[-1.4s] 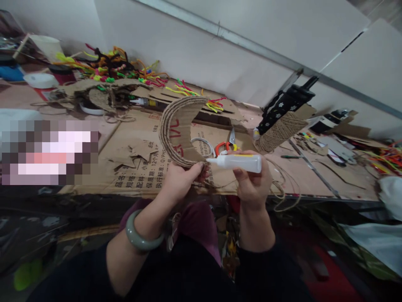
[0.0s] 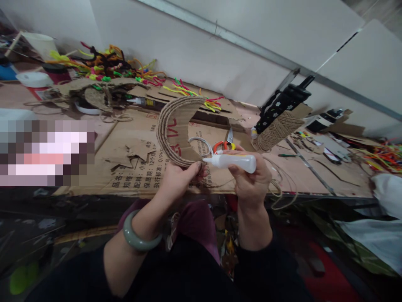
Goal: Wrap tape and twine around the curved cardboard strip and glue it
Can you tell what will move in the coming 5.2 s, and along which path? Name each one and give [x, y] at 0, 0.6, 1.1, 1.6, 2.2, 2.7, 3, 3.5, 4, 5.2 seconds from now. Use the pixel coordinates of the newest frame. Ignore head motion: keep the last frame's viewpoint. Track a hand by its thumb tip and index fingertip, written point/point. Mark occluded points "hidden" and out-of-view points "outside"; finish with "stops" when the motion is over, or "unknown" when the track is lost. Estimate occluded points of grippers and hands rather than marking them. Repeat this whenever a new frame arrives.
small white glue bottle: [233, 162] [232, 162] [231, 162] [234, 157] [239, 155] [233, 156] [233, 156] [235, 155] [231, 152] [238, 156]
right hand: [227, 164]/[232, 156] [225, 163]/[230, 157] [224, 163]/[230, 156] [229, 162]/[234, 150] [240, 158]/[240, 147] [231, 160]/[238, 146] [229, 161]/[238, 147] [234, 158]/[238, 147] [237, 150]/[231, 144] [236, 159]/[242, 147]

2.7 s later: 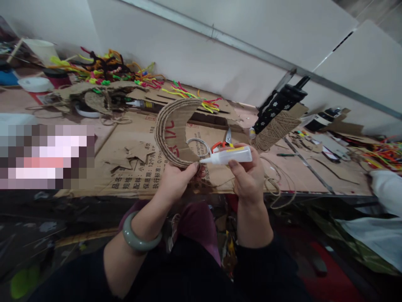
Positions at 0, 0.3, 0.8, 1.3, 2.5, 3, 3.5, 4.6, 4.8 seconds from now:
right hand: [228, 160]/[234, 146] [225, 161]/[234, 147] [231, 158]/[235, 147] [234, 150]/[228, 145] [232, 159]/[238, 147] [231, 163]/[239, 151] [232, 163]/[239, 154] [229, 163]/[234, 158] [226, 164]/[233, 160]

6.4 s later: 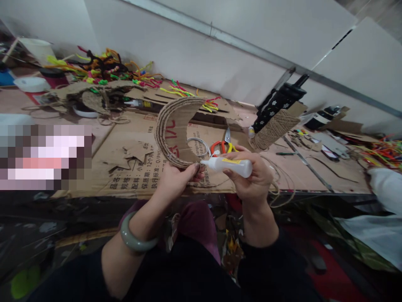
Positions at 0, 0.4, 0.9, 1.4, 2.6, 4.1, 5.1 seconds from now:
small white glue bottle: [230, 166] [230, 166] [226, 172] [247, 154] [247, 162] [238, 162] [255, 138]
right hand: [220, 168]/[228, 162] [219, 168]/[228, 162] [218, 172]/[222, 170] [240, 159]/[249, 150] [237, 167]/[240, 157] [226, 165]/[227, 161] [250, 144]/[256, 142]

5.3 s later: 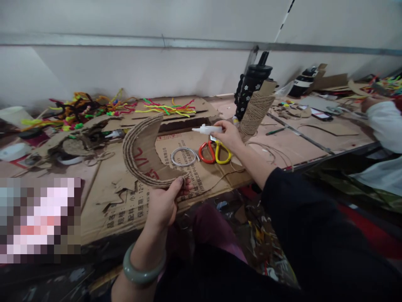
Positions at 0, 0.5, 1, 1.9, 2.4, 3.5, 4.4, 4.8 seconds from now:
small white glue bottle: [209, 130] [194, 134] stops
red and yellow handled scissors: [214, 146] [214, 146] [214, 146] [214, 146] [214, 146] [211, 145] [268, 155] [240, 212]
loose length of jute twine: [229, 170] [229, 170] [231, 168] [240, 160] [238, 160] [254, 164] stops
right hand: [212, 133]/[213, 127] [198, 136]/[200, 130] [185, 185]/[192, 181] [191, 174]/[192, 176] [187, 175]/[189, 179] [210, 154]/[215, 147] [261, 161]/[250, 140] [232, 233]/[225, 202]

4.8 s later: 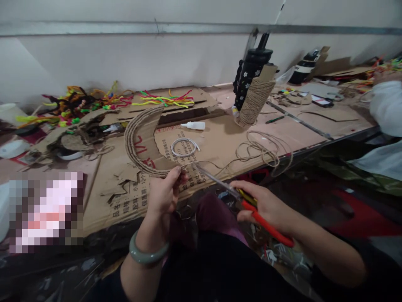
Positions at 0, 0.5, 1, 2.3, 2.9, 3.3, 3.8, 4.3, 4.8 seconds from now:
crescent-shaped cardboard piece: [139, 144] [141, 144] [144, 144] [145, 144] [145, 144] [145, 143] [146, 144] [149, 144] [149, 146]
red and yellow handled scissors: [241, 197] [231, 196] [229, 191] [226, 191] [224, 191] [228, 190] [244, 134] [220, 132] [224, 133]
right hand: [233, 217]/[226, 189] [223, 211]/[218, 188] [221, 210]/[219, 187] [218, 208]/[218, 184] [217, 207]/[216, 190] [220, 205]/[219, 188] [245, 137]/[246, 127] [218, 132]/[222, 126] [188, 160]/[194, 171]

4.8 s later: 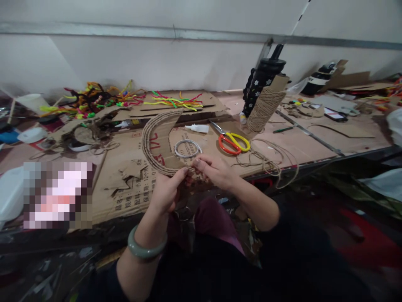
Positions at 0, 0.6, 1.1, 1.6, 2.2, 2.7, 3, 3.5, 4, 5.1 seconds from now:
crescent-shaped cardboard piece: [156, 144] [157, 145] [174, 136] [212, 153] [214, 171] [216, 161] [221, 153] [221, 153] [209, 155] [181, 183]
left hand: [191, 168]/[188, 168] [190, 167]/[189, 170] [184, 164]/[181, 166] [198, 179]/[196, 180] [194, 170]/[191, 179] [194, 171]/[192, 178] [191, 164]/[191, 174] [196, 169]/[193, 180] [193, 169]/[193, 170] [163, 167]/[157, 174]
right hand: [192, 161]/[197, 173] [189, 168]/[192, 174] [192, 168]/[198, 172] [237, 147]/[233, 148] [231, 166]/[227, 164] [236, 161]/[232, 164] [242, 156]/[241, 160] [242, 158]/[240, 159] [230, 166]/[232, 164] [195, 167]/[196, 172]

